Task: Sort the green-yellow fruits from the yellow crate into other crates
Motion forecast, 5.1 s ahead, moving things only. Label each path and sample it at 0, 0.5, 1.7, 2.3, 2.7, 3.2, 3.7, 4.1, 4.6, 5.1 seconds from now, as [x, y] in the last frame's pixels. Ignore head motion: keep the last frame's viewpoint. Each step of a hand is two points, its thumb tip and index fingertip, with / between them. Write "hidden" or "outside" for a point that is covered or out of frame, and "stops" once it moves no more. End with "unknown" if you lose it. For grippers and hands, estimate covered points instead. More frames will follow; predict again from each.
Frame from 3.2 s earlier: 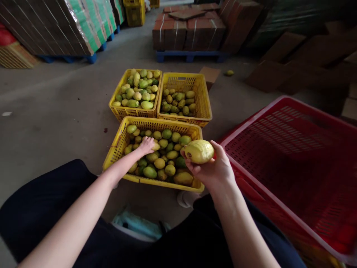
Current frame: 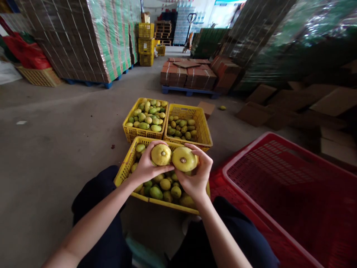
round yellow fruit: [185, 159] [180, 154] [180, 163] [183, 167] [180, 160] [179, 162] [184, 168] [184, 169] [180, 159] [182, 156]
ridged oblong yellow fruit: [161, 155] [157, 150] hidden [154, 161] [154, 152] [155, 154] [156, 165] [156, 167] [157, 157] [157, 155]
left hand: [177, 167]/[166, 146] [158, 144]/[157, 141] unknown
right hand: [174, 164]/[192, 152] [175, 157]/[181, 148] [182, 149]/[178, 151] [190, 152]/[180, 154] [185, 148]/[181, 150] [185, 149]/[179, 149] [191, 152]/[181, 153] [192, 156]/[181, 155] [188, 152]/[183, 146] [191, 146]/[185, 145]

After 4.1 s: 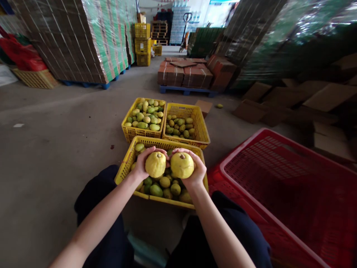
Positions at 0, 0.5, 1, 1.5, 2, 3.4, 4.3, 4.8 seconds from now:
round yellow fruit: [182, 165] [178, 156] [180, 154] [174, 153] [167, 153] [155, 145] [152, 147] [148, 151]
ridged oblong yellow fruit: [156, 165] [156, 155] [156, 152] [160, 153] [146, 163] [173, 149] [174, 150] [171, 166]
left hand: [156, 146]/[159, 155] [154, 141]/[159, 138] [151, 140]/[157, 135] [154, 143]/[160, 135] [156, 148]/[162, 144] [147, 139]/[153, 132] [146, 139]/[151, 131] [142, 146]/[143, 142]
right hand: [190, 152]/[179, 152] [186, 149]/[181, 143] [188, 143]/[183, 142] [168, 142]/[160, 140] [139, 171]/[139, 154] [181, 141]/[172, 137] [181, 142]/[177, 134] [173, 160]/[171, 159]

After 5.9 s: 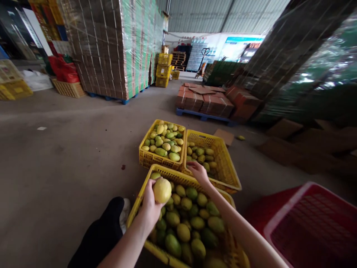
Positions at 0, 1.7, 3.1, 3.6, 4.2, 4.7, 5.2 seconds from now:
green fruit: hidden hidden [240, 231] [249, 234] [240, 234] [243, 235] [246, 236]
smooth yellow fruit: hidden hidden hidden [143, 220] [178, 210] [202, 206] [214, 222]
right hand: [187, 166]/[187, 164] [273, 232]/[269, 227] [241, 213]/[234, 215] [252, 217]/[244, 218] [241, 216]/[235, 218] unknown

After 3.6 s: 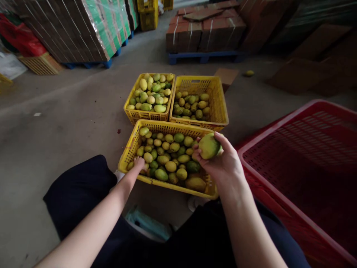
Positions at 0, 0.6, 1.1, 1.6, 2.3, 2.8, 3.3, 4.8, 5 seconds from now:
green fruit: [209, 146] [200, 147] [196, 144] [190, 141] [188, 141] [187, 142] [186, 142] [159, 129] [143, 128]
smooth yellow fruit: [138, 163] [157, 147] [160, 132] [164, 138] [163, 139] [163, 139] [163, 139] [149, 147] [160, 141]
left hand: [157, 169]/[152, 161] [156, 146]/[156, 146] [159, 135]/[158, 125] [170, 151]/[163, 128] [168, 151]/[163, 128] [168, 151]/[164, 128] [168, 150]/[164, 128] [147, 122]/[163, 125] [134, 113]/[146, 120]
right hand: [212, 132]/[207, 136] [200, 132]/[198, 137] unknown

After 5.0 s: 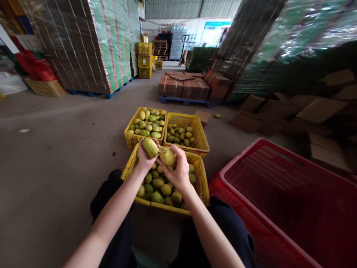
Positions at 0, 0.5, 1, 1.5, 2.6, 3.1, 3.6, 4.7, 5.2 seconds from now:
green fruit: [150, 147] [155, 155] [159, 157] [161, 158] [157, 157] [157, 154] [158, 154] [163, 145] [159, 145]
smooth yellow fruit: [167, 156] [168, 159] [171, 158] [174, 159] hidden [170, 160] [173, 159] [176, 149] [175, 150]
left hand: [144, 136]/[154, 141] [152, 141]/[160, 149] [158, 144]/[164, 154] [158, 146]/[166, 155] [157, 146]/[158, 147] [153, 144]/[157, 144] [152, 147]/[158, 148] [165, 150]/[167, 138] [159, 148]/[166, 138]
right hand: [158, 161]/[166, 147] [159, 159]/[167, 148] [161, 161]/[168, 151] [167, 158]/[170, 151] unknown

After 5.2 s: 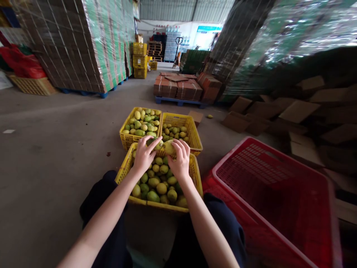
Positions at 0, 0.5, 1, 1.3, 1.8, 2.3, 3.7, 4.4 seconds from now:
green fruit: [156, 144] [154, 144] [159, 147] [156, 149] [154, 153] [157, 152] [155, 142] [154, 145]
smooth yellow fruit: [171, 148] [170, 148] [172, 150] [165, 156] [168, 158] [169, 158] [172, 146] [170, 145]
left hand: [155, 147]/[162, 136] [153, 147]/[158, 137] [158, 144]/[157, 141] [154, 140]/[158, 141] [153, 140]/[157, 146] [154, 138]/[159, 146] [162, 146]/[155, 136] [155, 145]/[153, 141]
right hand: [172, 153]/[170, 142] [170, 152]/[168, 142] [172, 146]/[172, 144] [170, 146]/[167, 149] [172, 147]/[167, 150] [174, 145]/[168, 151] [165, 148]/[175, 140] [165, 150]/[172, 140]

